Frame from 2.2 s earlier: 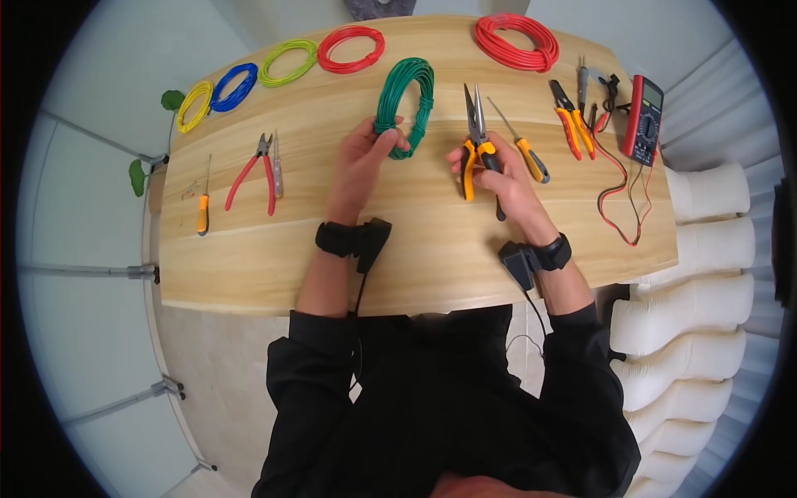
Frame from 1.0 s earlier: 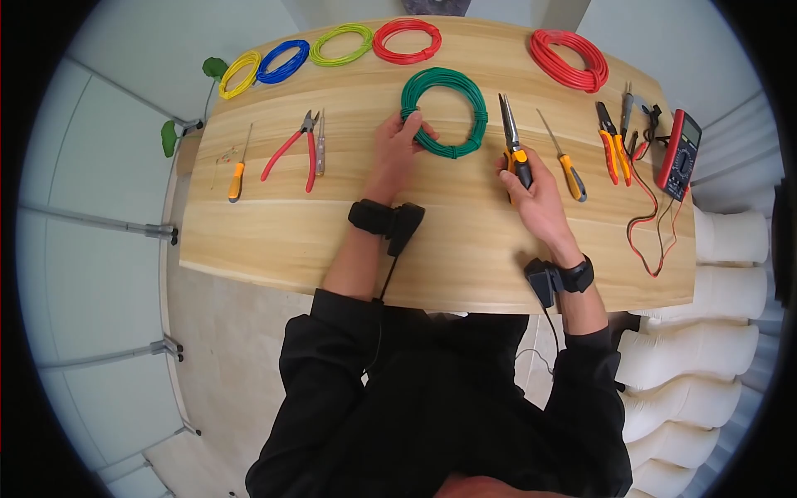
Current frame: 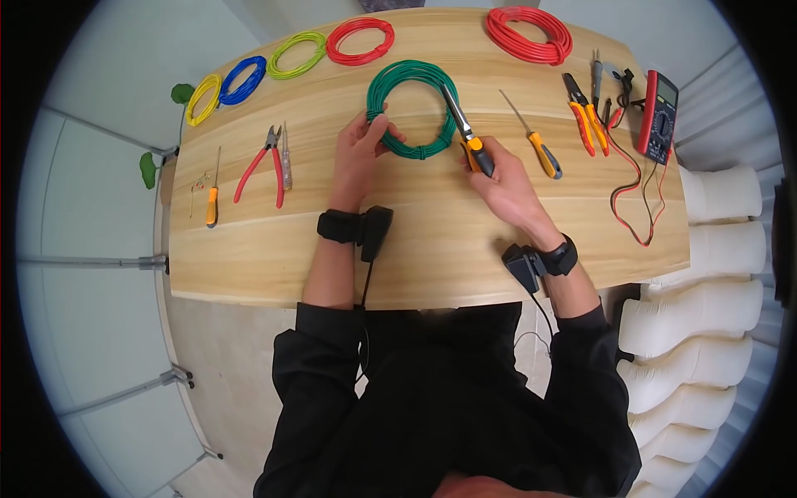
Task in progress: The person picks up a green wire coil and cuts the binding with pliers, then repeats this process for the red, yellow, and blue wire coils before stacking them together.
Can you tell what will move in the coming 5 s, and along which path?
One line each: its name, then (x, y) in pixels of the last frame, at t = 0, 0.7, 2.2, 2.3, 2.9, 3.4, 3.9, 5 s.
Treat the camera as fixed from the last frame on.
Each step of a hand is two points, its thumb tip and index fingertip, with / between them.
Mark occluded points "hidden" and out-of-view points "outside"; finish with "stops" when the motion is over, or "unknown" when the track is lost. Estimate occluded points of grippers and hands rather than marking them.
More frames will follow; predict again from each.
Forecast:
dark green wire coil: (413, 110) (414, 123) (427, 127) (426, 128) (428, 128) (418, 128) stops
orange and black needle-nose pliers: (472, 141) (472, 139) (449, 167) (462, 155) (446, 173) (449, 169) (437, 186) (462, 152)
left hand: (382, 114)/(389, 106) (375, 111)/(390, 113) (398, 122)/(414, 121) (397, 120)/(412, 128) (393, 119)/(410, 129) (374, 113)/(392, 113) (370, 112)/(386, 113) (373, 111)/(388, 117)
right hand: (477, 175)/(471, 157) (479, 175)/(472, 159) (457, 200)/(442, 184) (462, 188)/(446, 170) (453, 200)/(442, 192) (456, 198)/(440, 185) (447, 209)/(436, 204) (463, 179)/(450, 168)

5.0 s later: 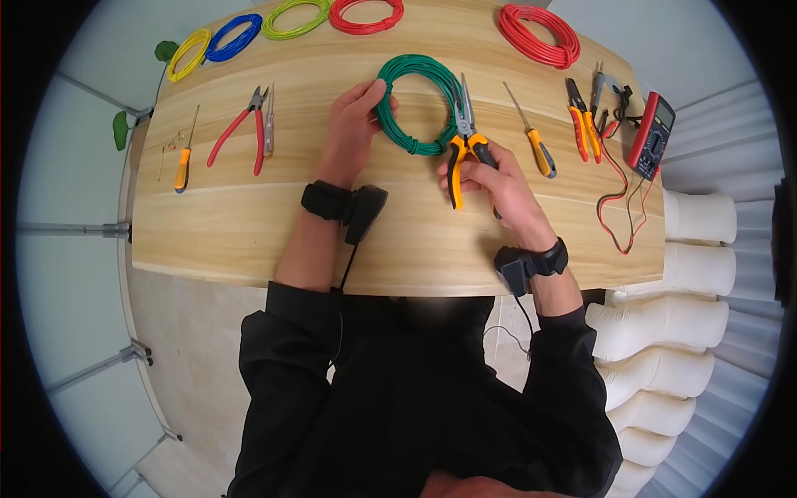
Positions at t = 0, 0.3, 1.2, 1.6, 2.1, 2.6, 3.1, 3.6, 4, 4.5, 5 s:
dark green wire coil: (418, 105) (420, 104) (418, 104) (418, 105) (421, 107) (427, 114) (424, 109) (431, 106) (472, 45) (459, 25) (451, 14)
orange and black needle-nose pliers: (468, 137) (480, 128) (482, 127) (485, 124) (497, 120) (497, 120) (499, 120) (498, 120) (503, 115) stops
left hand: (379, 81)/(392, 89) (377, 81)/(390, 89) (362, 75)/(388, 89) (363, 78)/(388, 88) (372, 79)/(390, 90) (386, 85)/(402, 84) (386, 81)/(399, 73) (405, 80)/(423, 75) (486, 64)/(483, 52) (483, 49)/(484, 33) (470, 34)/(464, 18)
right hand: (466, 164)/(453, 151) (474, 154)/(464, 143) (475, 153)/(466, 140) (477, 150)/(468, 140) (485, 145)/(480, 128) (486, 144)/(481, 126) (485, 146)/(482, 126) (484, 140)/(481, 123) (488, 135)/(486, 125) stops

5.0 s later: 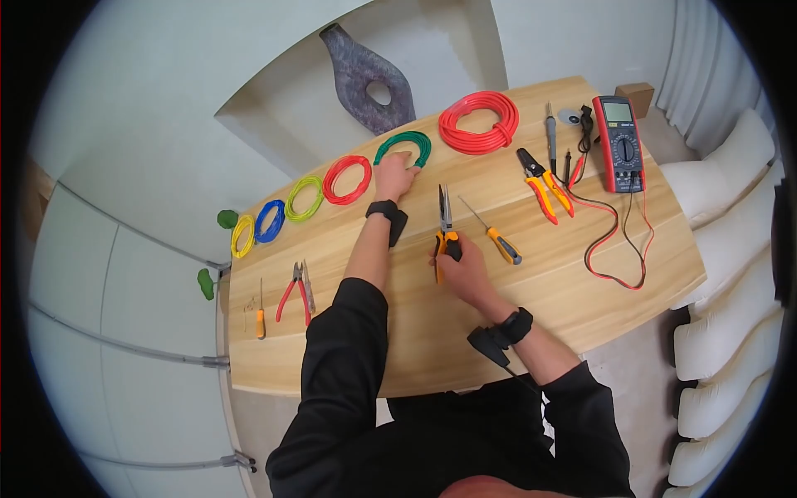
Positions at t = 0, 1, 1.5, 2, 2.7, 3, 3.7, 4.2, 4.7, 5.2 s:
orange and black needle-nose pliers: (447, 233) (445, 233) (441, 238) (430, 251) (422, 277) (420, 288) (417, 284) (412, 300) stops
small red wire coil: (347, 179) (363, 225) (364, 269) (368, 266) (377, 258) (376, 252) (371, 249) (374, 255) (368, 257) (361, 259)
left hand: (418, 168)/(409, 154) (381, 249)/(371, 246) (387, 289)/(379, 283) (388, 291)/(384, 285) (377, 283)/(375, 274) (373, 278)/(365, 265) (364, 270)/(354, 256) (346, 254)/(353, 252) (342, 255)/(347, 251) (342, 258)/(345, 255)
right hand: (438, 256)/(439, 245) (437, 255)/(442, 247) (437, 262)/(435, 250) (429, 271)/(424, 260) (427, 291)/(425, 288) (425, 305)/(424, 302) (420, 300)/(423, 298) (417, 317)/(423, 313) (414, 320)/(422, 314) (415, 320)/(415, 307)

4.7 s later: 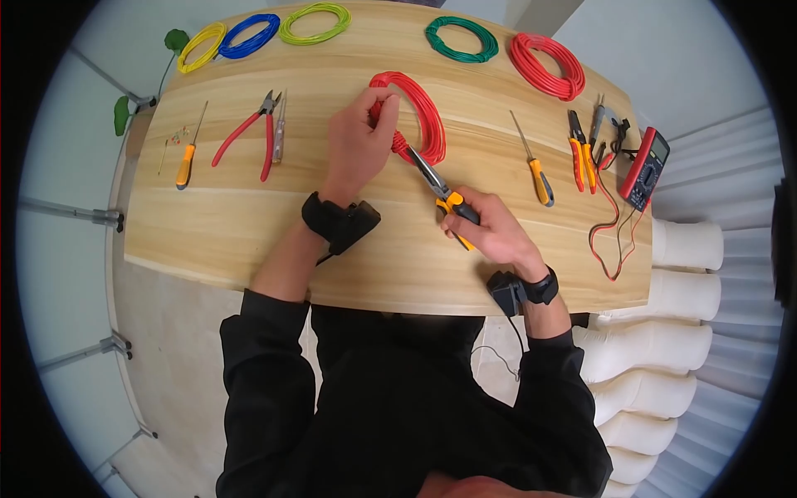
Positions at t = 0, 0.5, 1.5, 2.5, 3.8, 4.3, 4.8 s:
orange and black needle-nose pliers: (448, 198) (447, 198) (443, 204) (427, 214) (435, 216) (444, 219) (459, 186)
small red wire coil: (407, 118) (403, 116) (403, 116) (412, 132) (416, 137) (399, 127) (403, 130)
left hand: (391, 99)/(395, 98) (397, 101)/(397, 100) (398, 103)/(402, 100) (374, 96)/(381, 137) (372, 100)/(381, 137) (360, 94)/(370, 128) (374, 97)/(381, 137)
right hand: (447, 220)/(453, 216) (450, 221)/(449, 205) (444, 226)/(434, 215) (433, 234)/(431, 223) (446, 243)/(426, 239) (453, 249)/(445, 245) (459, 211)/(445, 200)

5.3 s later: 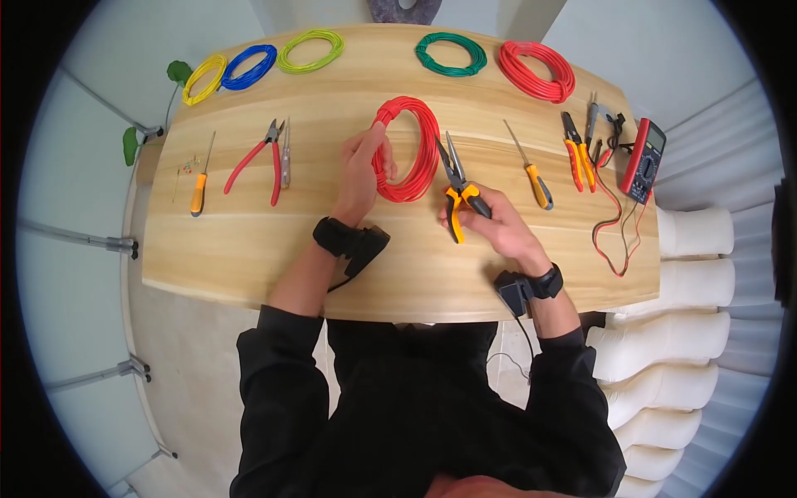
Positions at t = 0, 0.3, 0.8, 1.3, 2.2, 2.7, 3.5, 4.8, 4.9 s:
orange and black needle-nose pliers: (460, 189) (461, 190) (463, 189) (468, 190) (479, 210) (489, 205) (495, 203) stops
small red wire coil: (406, 149) (408, 150) (411, 155) (416, 172) (421, 195) (427, 197) (421, 191) stops
left hand: (374, 122)/(383, 160) (377, 124)/(384, 162) (386, 124)/(408, 128) (393, 134)/(401, 138) (412, 165)/(423, 148) (431, 158)/(442, 149) (440, 152)/(446, 150) unknown
right hand: (460, 214)/(450, 203) (460, 214)/(451, 207) (460, 213)/(457, 207) (471, 212)/(462, 201) (487, 233)/(492, 228) (503, 230)/(507, 228) (509, 221)/(513, 212) (504, 233)/(510, 228) (505, 229)/(507, 220)

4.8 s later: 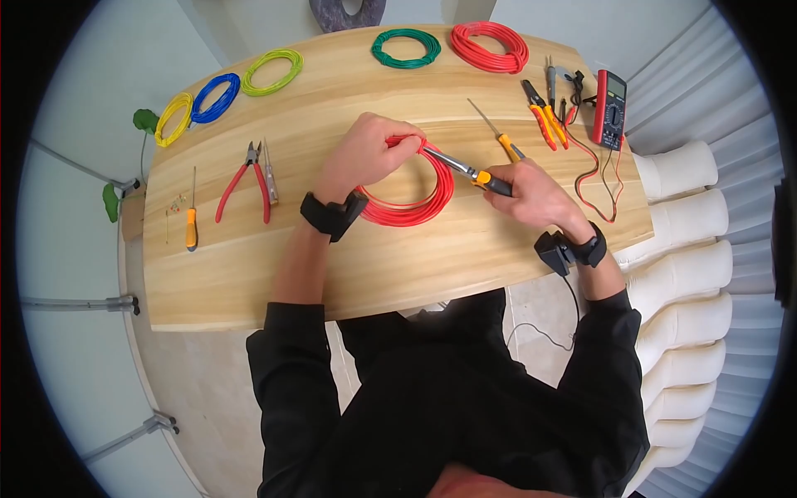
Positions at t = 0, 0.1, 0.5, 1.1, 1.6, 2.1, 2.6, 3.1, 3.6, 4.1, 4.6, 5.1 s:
orange and black needle-nose pliers: (478, 176) (477, 175) (476, 177) (477, 176) (492, 172) (470, 141) stops
small red wire coil: (404, 181) (404, 181) (402, 181) (404, 181) (402, 177) (392, 170) (351, 144) (343, 102) (336, 65) (339, 53) stops
yellow-green wire coil: (271, 72) (271, 72) (271, 72) (271, 72) (271, 72) (271, 72) (271, 72) (271, 72) (271, 72) (273, 70) (282, 90) (327, 125)
right hand: (490, 199)/(494, 194) (491, 195)/(491, 188) (490, 193)/(490, 182) (490, 189)/(495, 173) (496, 196)/(503, 191) (470, 155)/(457, 155) stops

